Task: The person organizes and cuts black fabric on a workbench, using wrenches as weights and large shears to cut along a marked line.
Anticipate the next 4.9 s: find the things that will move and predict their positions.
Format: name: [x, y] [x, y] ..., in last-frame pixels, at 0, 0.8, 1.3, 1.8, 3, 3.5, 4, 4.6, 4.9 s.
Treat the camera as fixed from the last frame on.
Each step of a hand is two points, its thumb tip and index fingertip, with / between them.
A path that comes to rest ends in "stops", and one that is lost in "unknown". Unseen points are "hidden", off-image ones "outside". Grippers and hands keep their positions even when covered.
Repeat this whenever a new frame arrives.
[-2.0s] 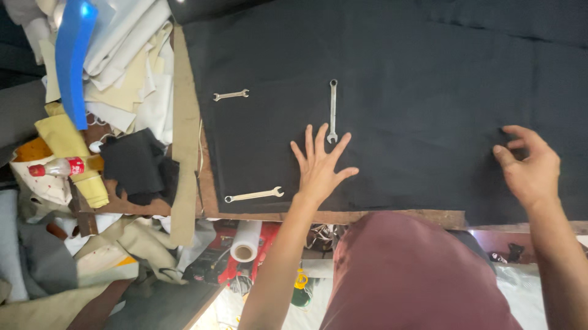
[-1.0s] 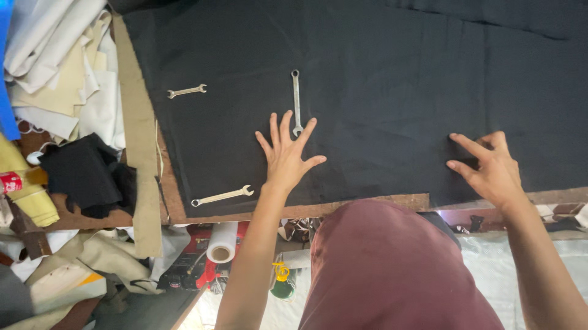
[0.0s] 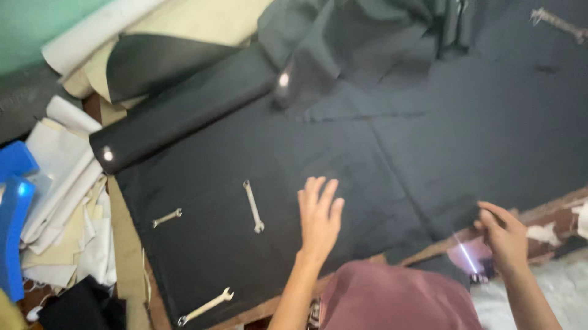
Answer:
large black fabric panel: [386, 57] [482, 84] [510, 108] [534, 97] [490, 151] [494, 134] [464, 139] [476, 124] [475, 125]
left hand: [338, 202]/[333, 183] [446, 120]/[442, 99] [450, 133]/[436, 104] [484, 167]/[467, 137] [396, 156]/[380, 126] [457, 174]/[429, 155] [419, 161]/[400, 138] [400, 157]/[387, 143] [407, 167]/[388, 148]
right hand: [481, 211]/[480, 202] [521, 98]/[523, 100] outside [478, 133]/[485, 114] outside [566, 122]/[580, 109] [567, 129]/[566, 115] [550, 107]/[555, 89] [567, 115]/[566, 97]

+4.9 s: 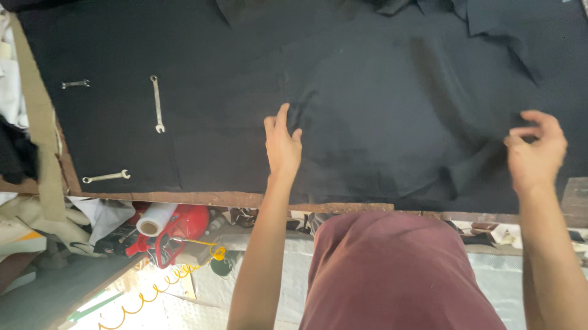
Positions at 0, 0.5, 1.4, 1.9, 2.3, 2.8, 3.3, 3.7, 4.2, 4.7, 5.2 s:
large black fabric panel: [400, 115] [400, 122] [428, 117] stops
left hand: [297, 132]/[284, 105] [289, 149]/[276, 120] [368, 148]/[366, 114] [372, 147]/[366, 114] [328, 146]/[320, 109] [335, 145]/[325, 107] [381, 175]/[379, 151] [358, 212]/[353, 198] [379, 244]/[376, 238] [382, 250]/[376, 249] [325, 301]/[318, 295]
right hand: [512, 143]/[524, 122] [510, 138]/[523, 128] [549, 43]/[562, 23] [518, 117]/[539, 79] [486, 145]/[507, 121] [507, 144]/[529, 120] [512, 171]/[538, 147] [551, 154]/[564, 139] [536, 126]/[552, 81] unknown

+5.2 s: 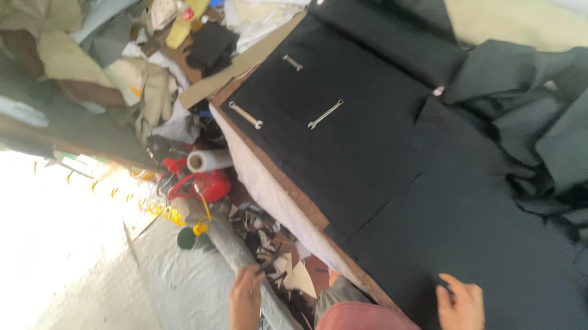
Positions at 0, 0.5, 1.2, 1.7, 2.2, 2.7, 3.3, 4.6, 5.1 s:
black smartphone: [269, 263] [264, 191] [227, 10] [248, 3] [251, 2] [299, 23] stops
left hand: [259, 279]/[258, 271] [245, 219]/[249, 208] [220, 35]/[221, 27] [249, 24]/[245, 13] [254, 21]/[233, 2] [275, 36]/[268, 27] [357, 152]/[370, 143] [376, 199]/[394, 184] [407, 218]/[428, 204]
right hand: [439, 288]/[443, 275] [385, 241]/[383, 233] [350, 160]/[350, 154] [340, 155]/[344, 152] [344, 149]/[347, 147] [351, 160]/[356, 159] [383, 224]/[389, 223] outside outside

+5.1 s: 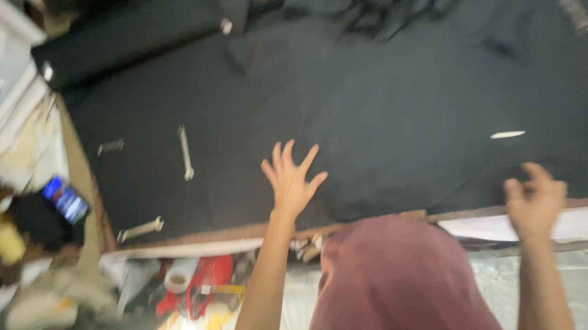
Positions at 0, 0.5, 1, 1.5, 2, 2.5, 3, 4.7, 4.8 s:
tarnished open-ended wrench: [539, 24] [539, 24] [539, 24] [539, 24] [539, 24] [539, 24] [542, 44] hidden hidden
left hand: [324, 175]/[314, 148] [333, 156]/[328, 136] [446, 128]/[446, 106] [536, 59]/[536, 17] [517, 22]/outside outside outside outside outside
right hand: [508, 185]/[524, 175] [492, 196]/[499, 186] outside outside outside outside [556, 52]/[567, 47] outside outside

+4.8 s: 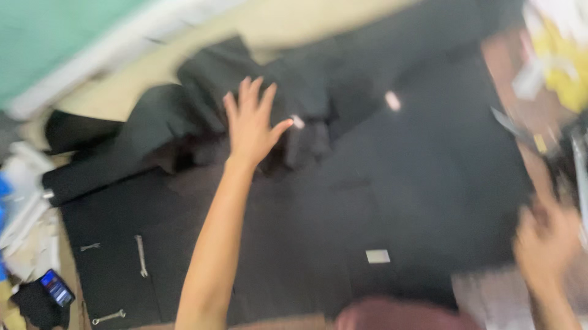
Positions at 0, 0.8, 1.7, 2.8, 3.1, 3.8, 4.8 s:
small black fabric panel: [303, 101] [431, 155] [409, 172] stops
left hand: [275, 118]/[259, 89] [394, 131]/[406, 121] [370, 197]/[344, 187] [364, 220]/[357, 206] [384, 209]/[369, 173] [394, 212]/[381, 173] [395, 213]/[377, 173]
right hand: [530, 201]/[537, 193] [492, 200]/[477, 186] [450, 183]/[467, 169] [487, 157]/[499, 141] [496, 201]/[517, 189] [502, 204]/[510, 203] [517, 203]/[533, 191]

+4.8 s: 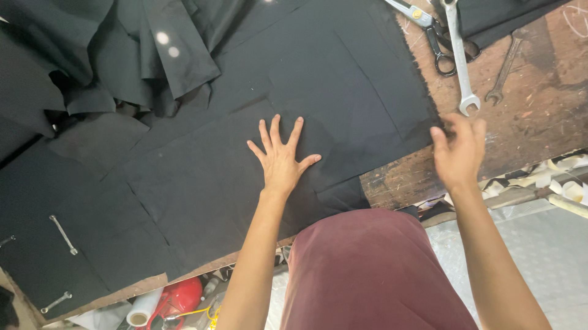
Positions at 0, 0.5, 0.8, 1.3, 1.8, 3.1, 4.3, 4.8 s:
large silver combination wrench: [459, 55] [467, 38] [384, 88] [269, 157] [120, 256] [65, 283] stops
left hand: [321, 159]/[299, 119] [237, 187]/[220, 175] [233, 248]/[220, 241] [218, 310]/[210, 308] outside [74, 327]/[68, 329] [185, 271]/[194, 267] [219, 305]/[227, 300]
right hand: [432, 133]/[446, 119] [481, 101]/[484, 88] unknown

